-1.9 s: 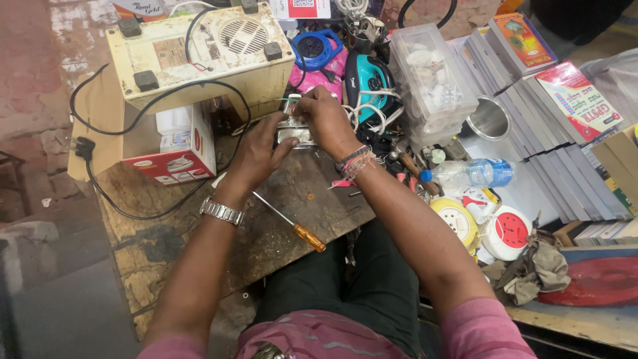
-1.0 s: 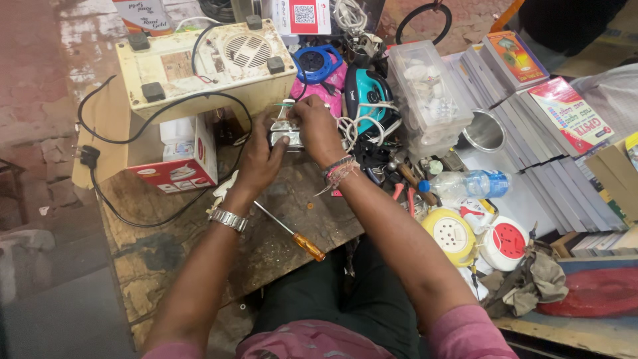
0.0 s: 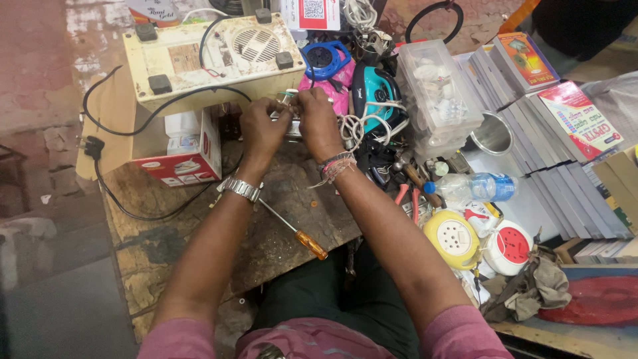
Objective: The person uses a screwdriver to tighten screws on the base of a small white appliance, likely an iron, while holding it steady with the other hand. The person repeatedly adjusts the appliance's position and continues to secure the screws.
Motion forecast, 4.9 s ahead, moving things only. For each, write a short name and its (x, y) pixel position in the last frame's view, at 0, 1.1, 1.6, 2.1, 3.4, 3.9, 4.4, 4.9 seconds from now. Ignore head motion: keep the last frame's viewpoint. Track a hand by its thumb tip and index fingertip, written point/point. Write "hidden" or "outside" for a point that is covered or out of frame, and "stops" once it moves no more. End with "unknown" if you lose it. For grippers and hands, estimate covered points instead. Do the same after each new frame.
left hand: (293, 103)/(283, 103) (293, 98)/(278, 104) (293, 98)/(281, 104) (296, 99)/(286, 103) (290, 85)/(288, 104) (291, 81)/(292, 100) (292, 82)/(295, 100) (291, 93)/(292, 103)

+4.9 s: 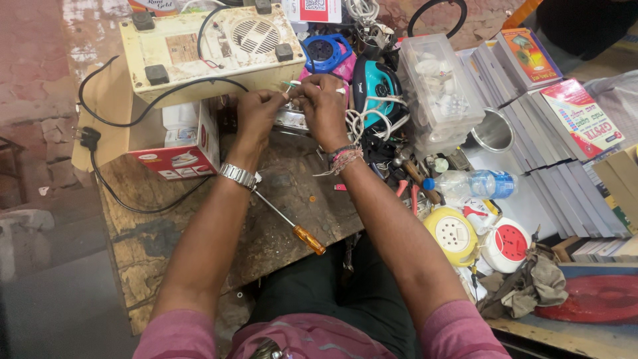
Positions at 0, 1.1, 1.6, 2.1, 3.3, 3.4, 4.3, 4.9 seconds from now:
small white iron: (292, 118) (299, 125) stops
left hand: (291, 86)/(292, 97) (292, 95)/(289, 91) (295, 95)/(297, 93) stops

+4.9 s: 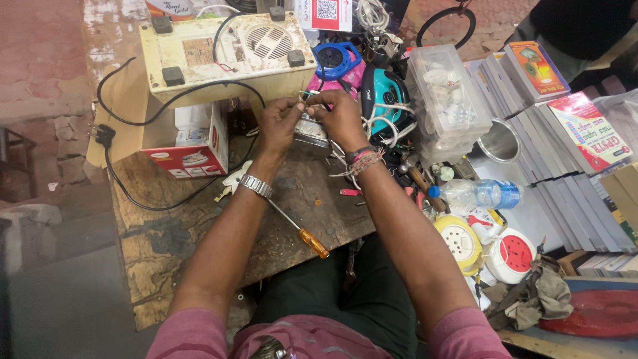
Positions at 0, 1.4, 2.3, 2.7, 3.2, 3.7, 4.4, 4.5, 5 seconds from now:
left hand: (308, 96)/(309, 94) (304, 104)/(296, 100) (306, 109)/(301, 103) (304, 104)/(297, 98) (302, 105)/(305, 98) (313, 109)/(309, 101) (308, 108)/(305, 103) (309, 108)/(306, 104) (315, 126)/(309, 109)
right hand: (307, 108)/(308, 99) (312, 120)/(311, 112) (313, 120)/(318, 113) (312, 119)/(313, 113) (316, 114)/(319, 107) (311, 107)/(316, 97) (309, 110)/(311, 101) stops

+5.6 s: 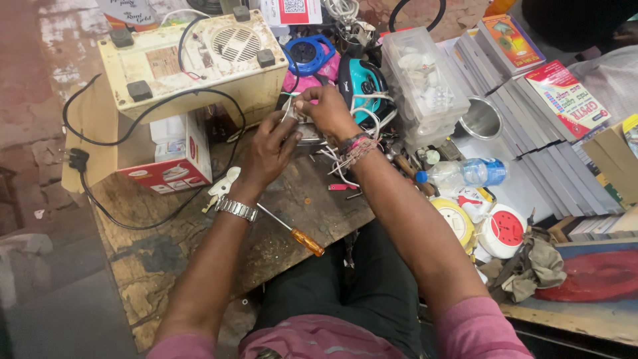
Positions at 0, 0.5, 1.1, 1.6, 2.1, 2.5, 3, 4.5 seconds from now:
left hand: (300, 136)/(294, 120) (307, 139)/(299, 117) (306, 142)/(307, 118) (309, 142)/(303, 113) (308, 140)/(296, 111) (311, 143)/(289, 109) (312, 142)/(297, 107) (315, 141)/(294, 109)
right hand: (292, 101)/(294, 103) (296, 100)/(298, 100) (295, 98)/(298, 100) (303, 103)/(308, 102) (305, 122)/(306, 116) (307, 126)/(306, 118) (312, 125)/(309, 118) (309, 120)/(313, 110)

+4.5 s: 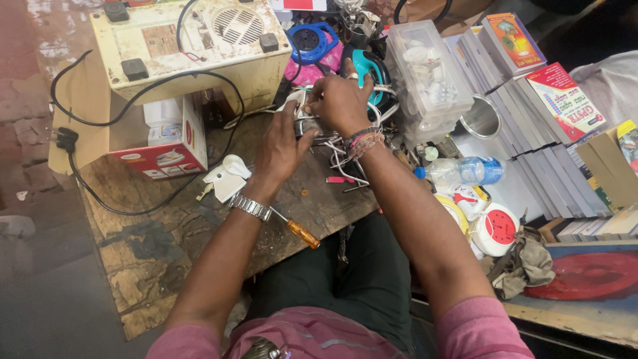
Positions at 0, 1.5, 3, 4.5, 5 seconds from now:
orange-handled screwdriver: (285, 219) (285, 219) (285, 219) (349, 108) (327, 107)
small white iron: (306, 122) (307, 123) (296, 126) stops
left hand: (314, 132)/(294, 98) (314, 133)/(293, 99) (285, 145)/(288, 112) stops
right hand: (308, 111)/(313, 101) (307, 112)/(315, 101) (294, 111)/(294, 99) (363, 121)/(386, 85) (340, 118)/(351, 81)

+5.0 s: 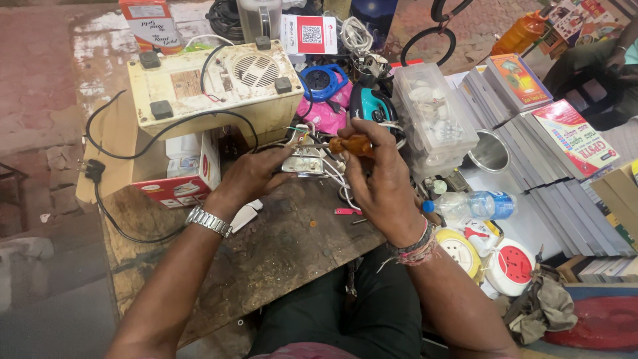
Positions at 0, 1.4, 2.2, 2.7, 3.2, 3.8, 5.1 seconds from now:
orange-handled screwdriver: (335, 145) (322, 147) (322, 145) (359, 222) (288, 251) stops
right hand: (348, 154)/(358, 120) (335, 161)/(330, 136) (331, 159)/(325, 127) (385, 223)/(400, 211) (317, 247)/(324, 246) (305, 150)/(298, 141) (300, 151)/(297, 146)

